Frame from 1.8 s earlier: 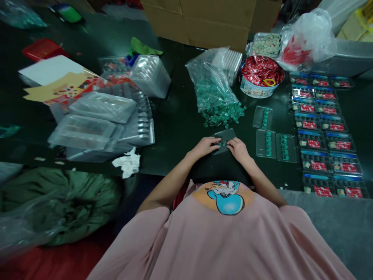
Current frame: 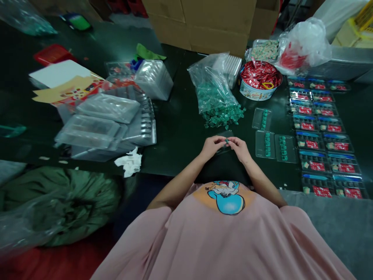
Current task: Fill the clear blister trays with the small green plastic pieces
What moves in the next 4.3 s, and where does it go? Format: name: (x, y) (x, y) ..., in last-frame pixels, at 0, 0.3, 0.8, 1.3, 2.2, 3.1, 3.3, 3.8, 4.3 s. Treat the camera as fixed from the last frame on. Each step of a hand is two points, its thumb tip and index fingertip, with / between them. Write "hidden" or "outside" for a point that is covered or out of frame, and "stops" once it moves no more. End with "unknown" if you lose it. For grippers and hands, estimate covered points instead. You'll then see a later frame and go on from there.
small green plastic piece: (227, 140) (226, 140) (221, 140) (218, 138) (222, 146) hidden hidden hidden hidden
small green plastic piece: hidden hidden hidden hidden hidden hidden hidden (225, 125) (224, 133)
left hand: (226, 143)/(227, 140) (224, 140)/(223, 141) (222, 140)/(219, 138) (218, 138)/(216, 136) (222, 148)/(221, 144) (227, 145)/(225, 143) (228, 147)/(226, 145) (225, 152)/(224, 150) (225, 134)/(223, 132)
right hand: (228, 142)/(226, 140) (228, 143)/(227, 138) (239, 137)/(238, 137) (166, 102)/(167, 84) (225, 146)/(221, 147) (235, 147)/(233, 148) (235, 147)/(233, 148) (226, 128)/(225, 126) (226, 134)/(225, 133)

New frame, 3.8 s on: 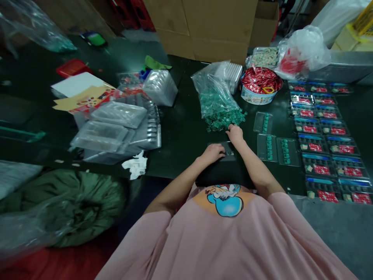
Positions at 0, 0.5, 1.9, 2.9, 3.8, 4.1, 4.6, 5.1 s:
small green plastic piece: (227, 128) (226, 136) (225, 144) (226, 142) (225, 143) (228, 143) (228, 145) (230, 151)
left hand: (227, 155)/(226, 153) (226, 138)/(225, 136) (224, 145)/(225, 142) (224, 143)/(226, 137) (223, 141)/(222, 137) (227, 144)/(227, 139) (228, 144)/(228, 140) (229, 153)/(231, 151)
right hand: (228, 132)/(227, 130) (227, 138)/(227, 136) (225, 145)/(226, 145) (227, 144)/(230, 144) (229, 143)/(233, 142) (229, 142)/(234, 142) (229, 143)/(234, 141) (233, 150)/(235, 149)

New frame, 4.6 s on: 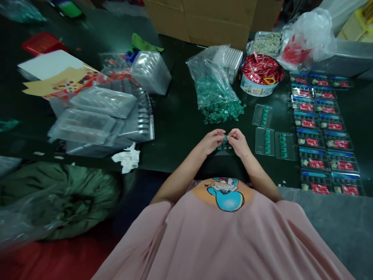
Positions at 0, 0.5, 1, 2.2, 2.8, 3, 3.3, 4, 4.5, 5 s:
small green plastic piece: hidden hidden hidden hidden hidden hidden hidden (236, 118) (228, 133) (225, 138)
left hand: (226, 138)/(226, 134) (227, 147)/(228, 145) (228, 147)/(229, 144) (225, 147)/(227, 145) (225, 144)/(227, 141) (225, 143)/(228, 143) (225, 141)/(228, 142) (223, 148)/(226, 146) (225, 137)/(226, 132) (224, 139)/(223, 136)
right hand: (227, 137)/(232, 135) (230, 144)/(232, 143) (236, 139)/(237, 140) (235, 144)/(233, 142) (235, 144)/(233, 143) (235, 144)/(233, 143) (235, 144)/(232, 143) (237, 122)/(236, 119) (230, 136)/(230, 133) (225, 139)/(225, 137)

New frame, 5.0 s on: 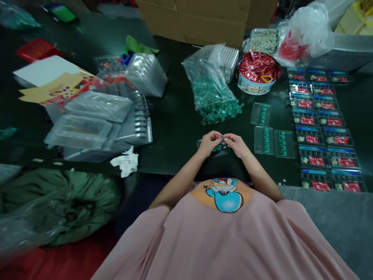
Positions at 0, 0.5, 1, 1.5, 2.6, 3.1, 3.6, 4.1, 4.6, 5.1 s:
clear blister tray with green pieces: (213, 148) (213, 148) (213, 148) (212, 145) (213, 145) (214, 150) (235, 149) (277, 175) (299, 184) (316, 164)
left hand: (222, 140)/(221, 137) (221, 141)/(222, 136) (221, 139)/(224, 134) (225, 144)/(228, 142) (226, 148)/(229, 147) (204, 142)/(207, 137) (227, 138)/(230, 136) (259, 158)/(272, 153) (283, 172)/(293, 160) (308, 171)/(314, 157)
right hand: (223, 139)/(223, 138) (223, 141)/(224, 141) (225, 140)/(227, 141) (227, 144)/(227, 145) (230, 142)/(230, 142) (230, 143)/(226, 140) (251, 145)/(250, 139) (296, 186)/(298, 179) (318, 199)/(320, 192) (289, 178)/(287, 173)

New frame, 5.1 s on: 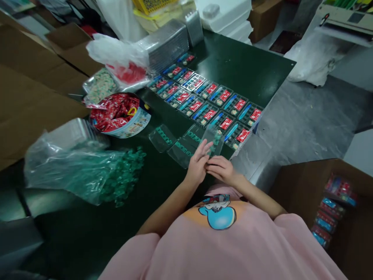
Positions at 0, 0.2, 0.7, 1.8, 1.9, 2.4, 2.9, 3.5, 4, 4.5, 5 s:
clear blister tray with green pieces: (212, 143) (216, 157) (239, 146) (238, 133) (237, 134) (237, 139) (234, 146) (235, 144) (233, 142) stops
clear blister tray with green pieces: (197, 136) (197, 136) (197, 136) (197, 136) (197, 136) (197, 136) (197, 136) (197, 136) (199, 138) (202, 146) (194, 142)
blister pack with blue pen and red items: (237, 136) (237, 136) (237, 136) (238, 135) (238, 136) (238, 141) (234, 147) (236, 144) (233, 143) stops
left hand: (211, 156)/(208, 140) (215, 162)/(220, 151) (226, 155)/(227, 147) (232, 139)/(235, 133) (236, 143)/(237, 136) (239, 154)/(236, 141) (228, 140)/(229, 138) (213, 149)/(212, 138) (202, 149)/(207, 148) (207, 160)/(208, 157) (197, 157)/(202, 148)
right hand: (210, 172)/(206, 171) (217, 163)/(210, 156) (243, 147)/(252, 137) (245, 128)/(246, 125) (245, 130)/(246, 127) (246, 135)/(247, 133) (245, 137)/(245, 133) (248, 134)/(248, 134) (248, 134)/(251, 128) (207, 155)/(212, 140) (206, 154)/(207, 139)

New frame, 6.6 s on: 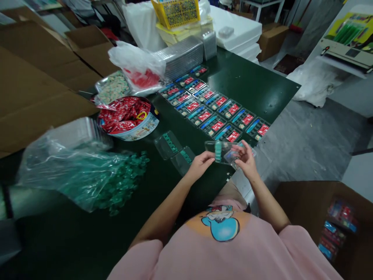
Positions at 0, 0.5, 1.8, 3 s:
clear blister tray with green pieces: (223, 152) (227, 138) stops
left hand: (214, 160)/(216, 158) (218, 143)/(214, 135) (222, 145)/(224, 142) (196, 183)/(195, 173)
right hand: (235, 161)/(240, 141) (241, 137)/(245, 130) (233, 135)/(232, 130) (201, 175)/(197, 176)

